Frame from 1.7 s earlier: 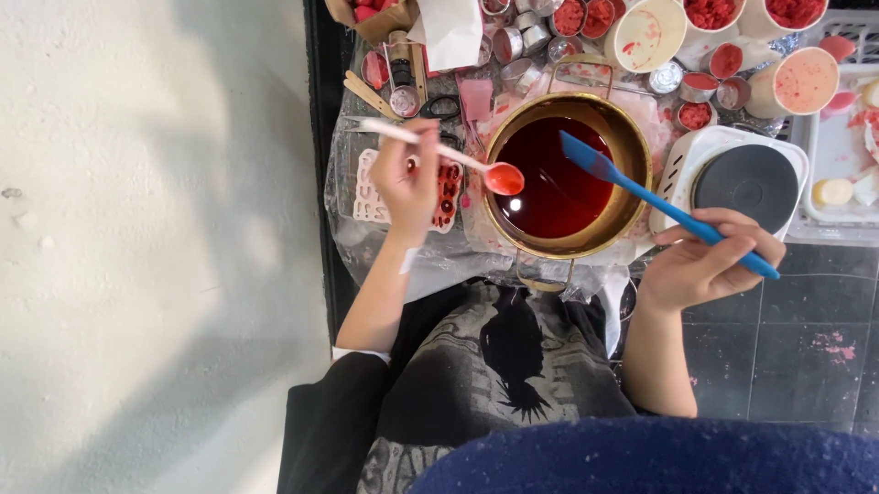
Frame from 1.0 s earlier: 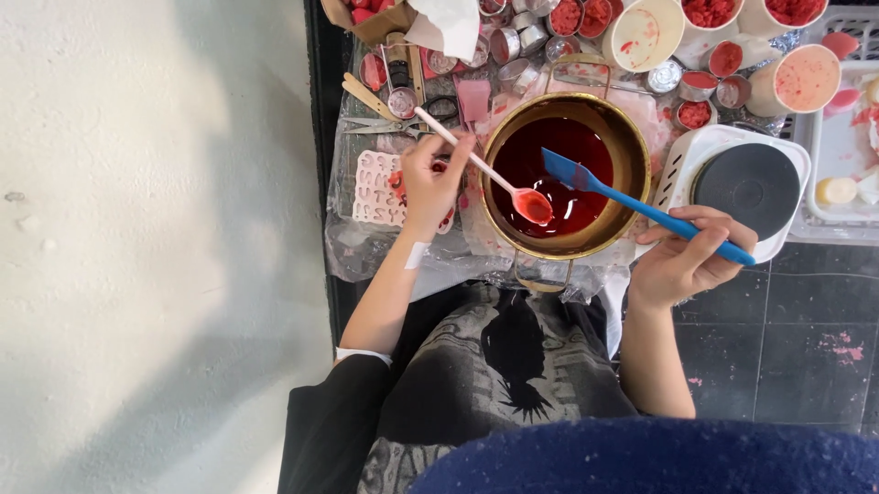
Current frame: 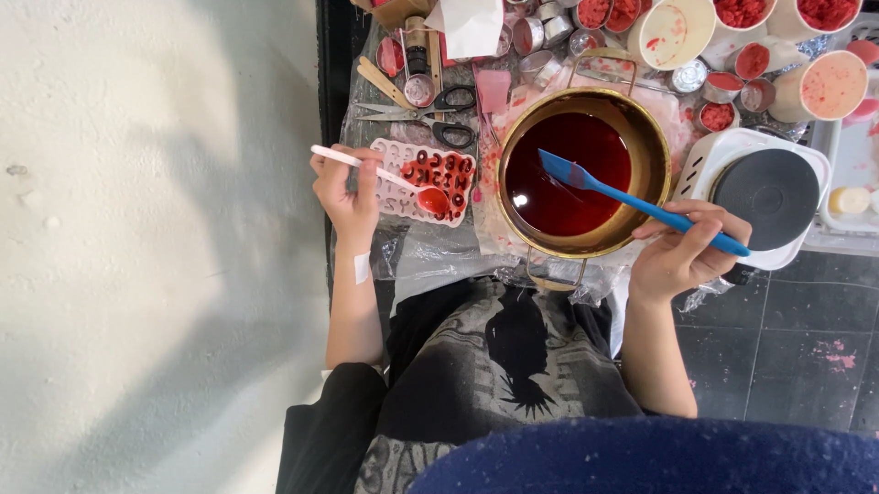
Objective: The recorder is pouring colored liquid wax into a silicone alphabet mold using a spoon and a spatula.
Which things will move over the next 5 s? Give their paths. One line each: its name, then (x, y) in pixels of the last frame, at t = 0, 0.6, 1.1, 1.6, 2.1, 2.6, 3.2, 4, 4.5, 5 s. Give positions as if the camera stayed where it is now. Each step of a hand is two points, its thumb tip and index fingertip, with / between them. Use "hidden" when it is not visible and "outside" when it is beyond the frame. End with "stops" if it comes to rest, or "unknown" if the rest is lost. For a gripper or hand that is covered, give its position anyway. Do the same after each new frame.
pale pink long-handled spoon: (385, 174) (409, 187) (402, 181) (495, 156) (465, 154) (372, 161) (388, 175) (508, 133) (497, 139) (342, 142)
blue silicone spatula: (637, 203) (635, 204) (636, 205) (647, 209) (645, 209) (636, 206) (634, 207) (670, 210) (670, 206) (659, 199)
left hand: (374, 156)/(378, 159) (409, 182)/(405, 172) (398, 165)/(397, 166) (490, 139)/(486, 139) (452, 130)/(458, 132) (347, 141)/(359, 147) (380, 156)/(386, 162) (510, 115)/(499, 112) (484, 109)/(482, 107) (312, 122)/(318, 120)
right hand: (718, 224)/(702, 218) (712, 225)/(698, 219) (715, 228)/(700, 220) (726, 234)/(710, 228) (722, 230)/(708, 224) (712, 224)/(698, 219) (710, 225)/(696, 220) (755, 246)/(736, 231) (762, 243)/(743, 229) (755, 231)/(733, 218)

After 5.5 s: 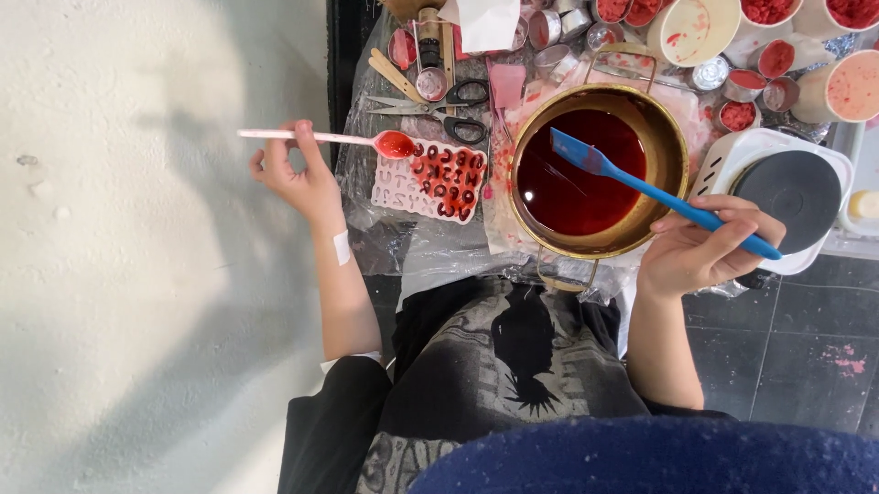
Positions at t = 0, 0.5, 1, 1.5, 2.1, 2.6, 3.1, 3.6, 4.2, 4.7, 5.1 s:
pale pink long-handled spoon: (331, 137) (331, 148) (337, 149) (498, 133) (513, 144) (390, 131) (320, 143) (333, 159) (365, 137) (513, 134) (529, 148)
blue silicone spatula: (659, 196) (656, 198) (661, 201) (692, 209) (696, 210) (678, 200) (664, 198) (670, 198) (675, 203) (690, 204) (694, 203)
left hand: (303, 123)/(309, 130) (307, 141)/(315, 149) (315, 144)/(323, 152) (495, 120)/(494, 118) (501, 114)/(503, 112) (363, 106)/(372, 105) (285, 126)/(300, 126) (315, 152)/(323, 152) (338, 123)/(347, 121) (512, 117)/(510, 114) (522, 119)/(520, 122)
right hand: (756, 229)/(739, 212) (751, 231)/(733, 215) (757, 234)/(739, 218) (790, 249)/(770, 232) (793, 249)/(775, 232) (776, 232)/(754, 220) (756, 225)/(738, 212) (763, 228)/(744, 214) (773, 235)/(752, 219) (790, 240)/(768, 226) (792, 239)/(771, 225)

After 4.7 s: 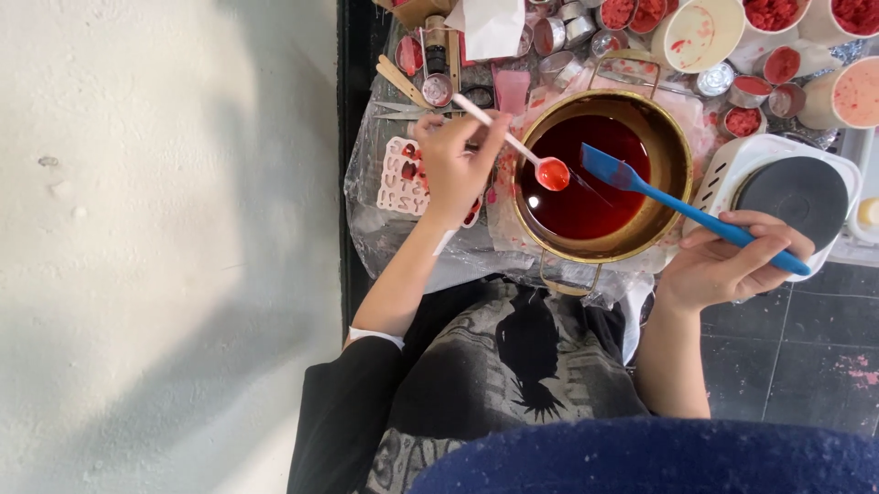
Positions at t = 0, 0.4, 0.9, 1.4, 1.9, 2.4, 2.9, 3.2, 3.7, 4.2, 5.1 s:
pale pink long-handled spoon: (511, 140) (527, 153) (429, 139) (337, 147) (334, 152) (332, 165) (310, 164) (308, 164) (313, 163) (316, 164) (332, 158)
blue silicone spatula: (688, 210) (692, 209) (685, 206) (669, 202) (643, 202) (525, 199) (431, 197) (425, 208) (448, 239) (475, 239) (490, 227)
left hand: (509, 123)/(508, 120) (520, 125)/(519, 128) (406, 115)/(413, 111) (301, 129)/(320, 131) (307, 134)/(323, 140) (315, 154)/(326, 156) (283, 155)/(300, 159) (282, 155)/(302, 157) (288, 155)/(305, 157) (291, 153)/(311, 157) (308, 145)/(324, 151)
right hand: (787, 247)/(765, 233) (789, 245)/(769, 232) (783, 240)/(759, 226) (767, 232)/(745, 221) (743, 230)/(720, 215) (579, 218)/(567, 209) (446, 253)/(437, 233) (445, 264)/(441, 245) (465, 298)/(466, 273) (498, 284)/(496, 266) (516, 261)/(510, 252)

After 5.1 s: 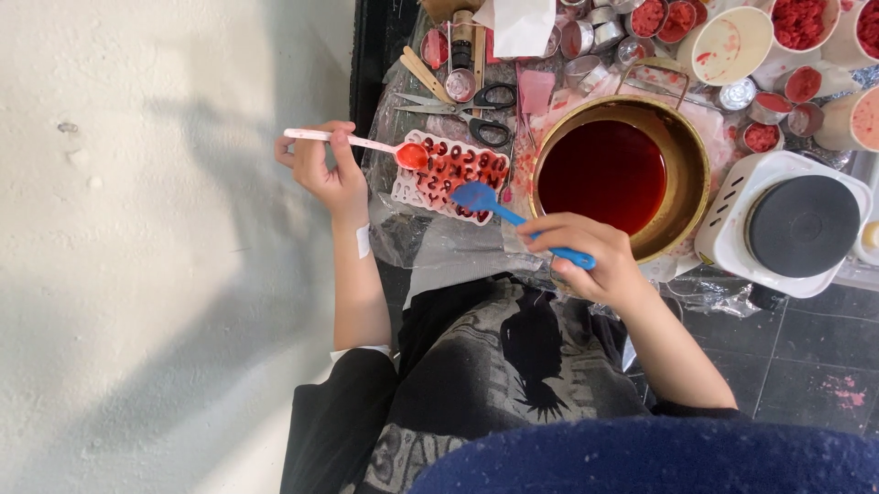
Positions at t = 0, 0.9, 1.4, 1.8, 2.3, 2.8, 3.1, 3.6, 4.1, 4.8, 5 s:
pale pink long-handled spoon: (358, 141) (360, 142) (358, 141) (358, 142) (361, 141) (341, 149) stops
blue silicone spatula: (519, 222) (562, 173) (563, 169) (564, 172) (539, 182) (390, 189) (388, 178) (422, 161) (380, 169) (390, 163) (392, 156)
left hand: (336, 126)/(350, 133) (339, 126)/(350, 134) (337, 126)/(349, 135) (338, 126)/(351, 133) (338, 124)/(352, 132) (319, 138)/(334, 140) stops
right hand: (546, 258)/(537, 249) (604, 147)/(601, 146) (613, 140)/(612, 143) (616, 148)/(615, 149) (544, 158)/(559, 145) (371, 211)/(384, 177) (359, 200)/(376, 170) (376, 162)/(404, 138) (359, 175)/(373, 157) (368, 168)/(386, 151) (357, 156)/(380, 142)

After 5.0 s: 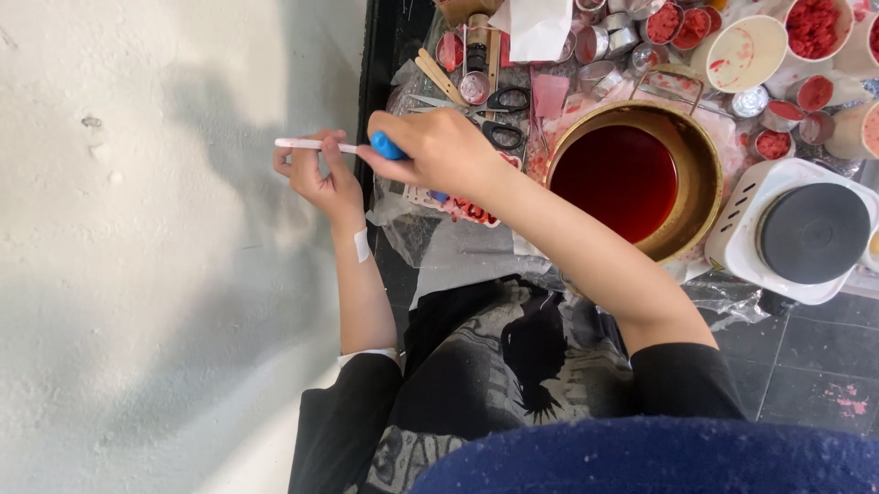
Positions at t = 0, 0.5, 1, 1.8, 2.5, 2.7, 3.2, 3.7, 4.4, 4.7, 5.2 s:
pale pink long-handled spoon: (347, 148) (393, 136) (541, 139) (505, 130) (377, 137) (377, 139) (397, 150) (417, 158) (416, 143) (517, 131) (557, 142)
blue silicone spatula: (398, 156) (649, 118) (713, 201) (704, 199) (695, 192) (694, 193) (693, 195) (693, 194) (699, 197) (710, 202) (719, 210)
left hand: (326, 136)/(339, 138) (363, 119)/(377, 117) (537, 116)/(533, 114) (486, 103)/(488, 100) (351, 111)/(358, 115) (351, 113)/(360, 118) (385, 128)/(387, 136) (415, 141)/(410, 147) (400, 122)/(402, 127) (499, 106)/(501, 105) (553, 121)/(550, 119)
right hand: (363, 155)/(387, 142) (723, 90)/(710, 90) (809, 254)/(781, 244) (797, 245)/(768, 237) (793, 237)/(762, 227) (790, 238)/(760, 228) (791, 236)/(761, 229) (790, 237)/(761, 230) (798, 242)/(771, 229) (809, 248)/(781, 238) (819, 260)/(790, 245)

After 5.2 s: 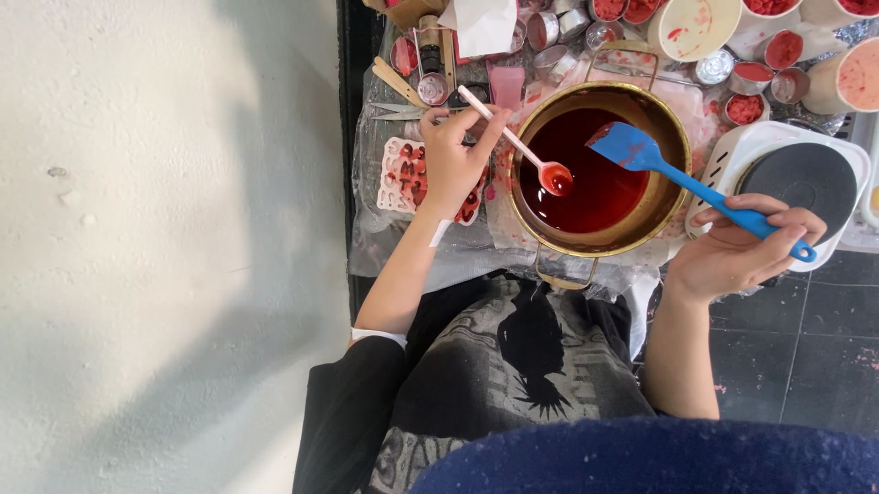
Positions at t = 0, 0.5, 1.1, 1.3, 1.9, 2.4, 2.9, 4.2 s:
pale pink long-handled spoon: (514, 139) (457, 130) (321, 153) (323, 158) (333, 174) (358, 177) (333, 172) (296, 164)
blue silicone spatula: (695, 187) (693, 183) (655, 177) (642, 178) (638, 181) (640, 183) (520, 212) (317, 190)
left hand: (505, 119)/(504, 117) (431, 107)/(438, 103) (279, 135)/(304, 139) (286, 140)/(310, 144) (313, 162)/(328, 162) (350, 163)/(356, 168) (318, 158)/(330, 161) (264, 151)/(289, 153)
right hand: (803, 229)/(774, 215) (802, 221)/(772, 210) (766, 206)/(734, 199) (749, 204)/(720, 199) (745, 206)/(714, 202) (746, 206)/(715, 202) (565, 216)/(567, 210) (307, 198)/(312, 175)

